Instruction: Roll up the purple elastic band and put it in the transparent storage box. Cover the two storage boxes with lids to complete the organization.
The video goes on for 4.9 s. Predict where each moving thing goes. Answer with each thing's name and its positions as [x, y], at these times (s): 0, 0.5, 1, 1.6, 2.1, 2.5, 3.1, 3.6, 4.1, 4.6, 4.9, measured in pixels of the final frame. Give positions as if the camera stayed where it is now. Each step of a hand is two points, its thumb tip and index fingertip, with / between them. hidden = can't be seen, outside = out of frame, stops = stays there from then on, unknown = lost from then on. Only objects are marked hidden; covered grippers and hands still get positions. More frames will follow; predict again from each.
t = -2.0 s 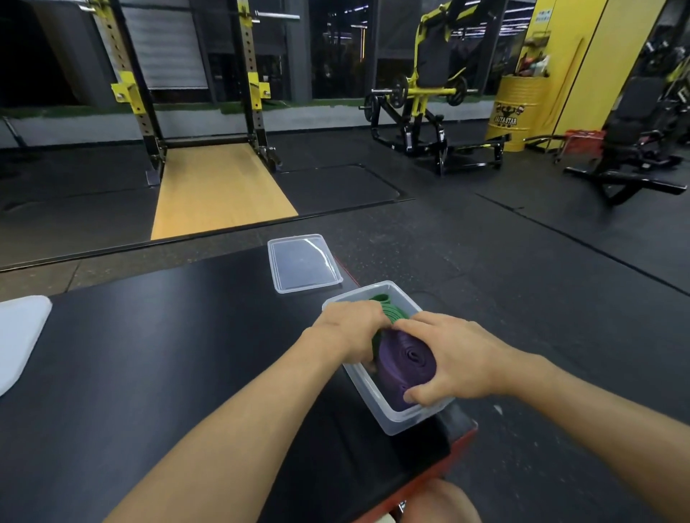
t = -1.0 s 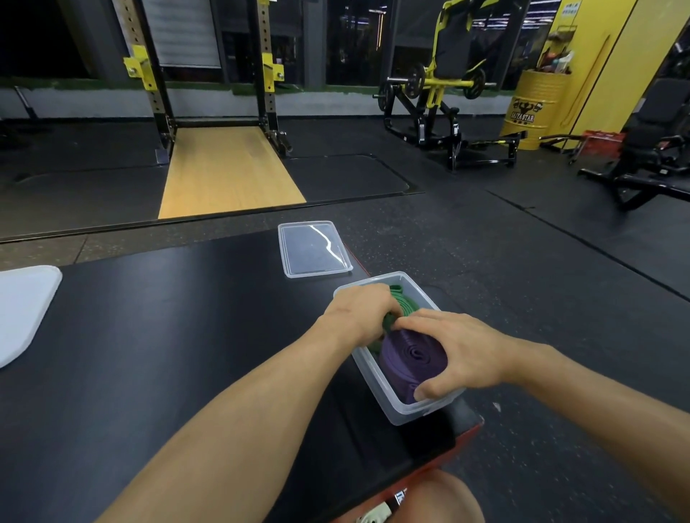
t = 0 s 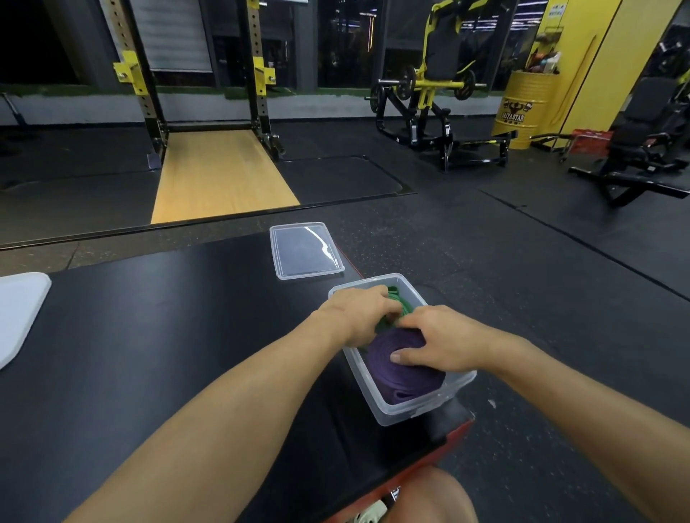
rolled purple elastic band: [402, 364] [401, 367] [404, 375] [399, 374] [405, 367] [408, 372] [398, 367] [388, 372] [231, 405] [175, 402] [175, 402]
rolled green elastic band: [394, 306] [391, 308] [392, 309] [397, 314] [388, 311] [388, 311] [388, 311] [378, 318] [248, 337] [195, 336] [195, 336]
transparent storage box: [397, 354] [397, 354] [397, 354] [397, 354] [397, 354] [397, 354] [397, 354] [387, 355] [225, 384] [159, 379] [156, 379]
left hand: [373, 328]/[392, 320] [376, 328]/[396, 318] [373, 335]/[394, 324] [373, 334]/[391, 321] [395, 403]/[389, 328] [397, 406]/[386, 338] [395, 377]/[385, 326] [351, 353]/[360, 324] [190, 375]/[194, 332] [136, 381]/[126, 349] [135, 379]/[123, 351]
right hand: [392, 355]/[404, 348] [384, 364]/[392, 350] [374, 379]/[392, 358] [370, 375]/[402, 336] [423, 387]/[407, 349] [417, 408]/[409, 353] [415, 390]/[409, 359] [415, 329]/[407, 308] [299, 322]/[282, 314] [259, 301]/[271, 277] [268, 297]/[283, 288]

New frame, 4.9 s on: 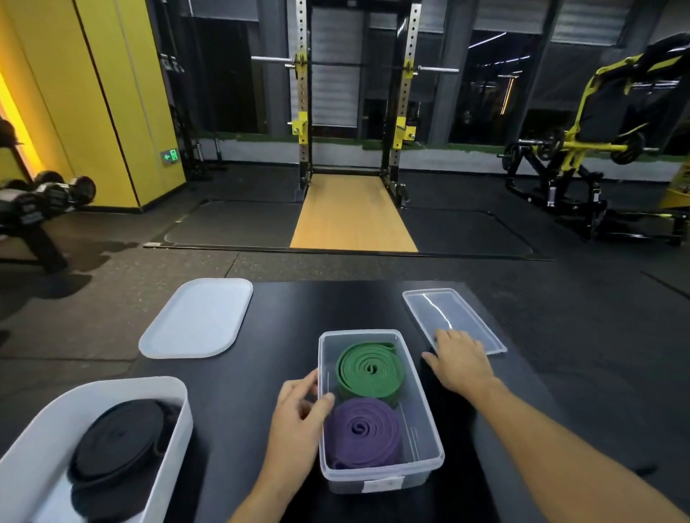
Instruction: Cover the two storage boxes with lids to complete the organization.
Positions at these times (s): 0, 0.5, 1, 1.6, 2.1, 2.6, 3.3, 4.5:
rolled purple elastic band: [362, 434] [362, 434] [362, 434] [362, 434] [362, 434] [362, 434] [372, 436] [430, 407]
rolled green elastic band: [370, 371] [370, 371] [370, 371] [370, 371] [370, 371] [370, 371] [375, 376] [415, 358]
transparent storage box: [376, 410] [376, 413] [376, 425] [373, 423] [376, 418] [376, 416] [380, 424] [431, 397]
transparent lid: [453, 320] [418, 304] [363, 327] [373, 389] [375, 396] [376, 398] [381, 404] [434, 378]
left hand: [328, 396]/[329, 369] [330, 395]/[330, 370] [332, 333]/[322, 315] [337, 403]/[318, 361] [336, 383]/[318, 346] [326, 318]/[321, 338] [322, 387]/[338, 404] [208, 376]/[220, 373]
right hand: [425, 349]/[439, 343] [452, 306]/[450, 322] [423, 352]/[409, 362] [414, 375]/[425, 389] [420, 378]/[425, 398] [393, 318]/[396, 344] [418, 373]/[432, 404] [219, 407]/[235, 414]

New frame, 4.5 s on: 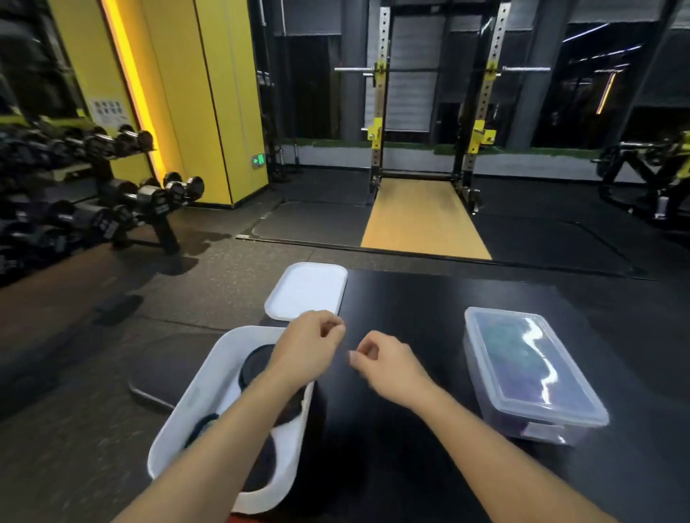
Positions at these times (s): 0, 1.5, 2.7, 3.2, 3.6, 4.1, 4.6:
white storage box: [237, 415] [376, 362] [376, 372] stops
white lid: [307, 291] [307, 289] [379, 304] [383, 347] [379, 351] stops
left hand: [339, 327]/[346, 327] [324, 317]/[328, 316] [314, 296]/[328, 282] [332, 356]/[336, 352] [322, 366]/[327, 360] [365, 338]/[363, 312] [388, 327]/[377, 303]
right hand: [347, 352]/[357, 361] [418, 324]/[411, 325] [439, 287]/[422, 305] [423, 320]/[430, 341] [418, 317]/[422, 339] [400, 319]/[405, 297] [410, 323]/[420, 303]

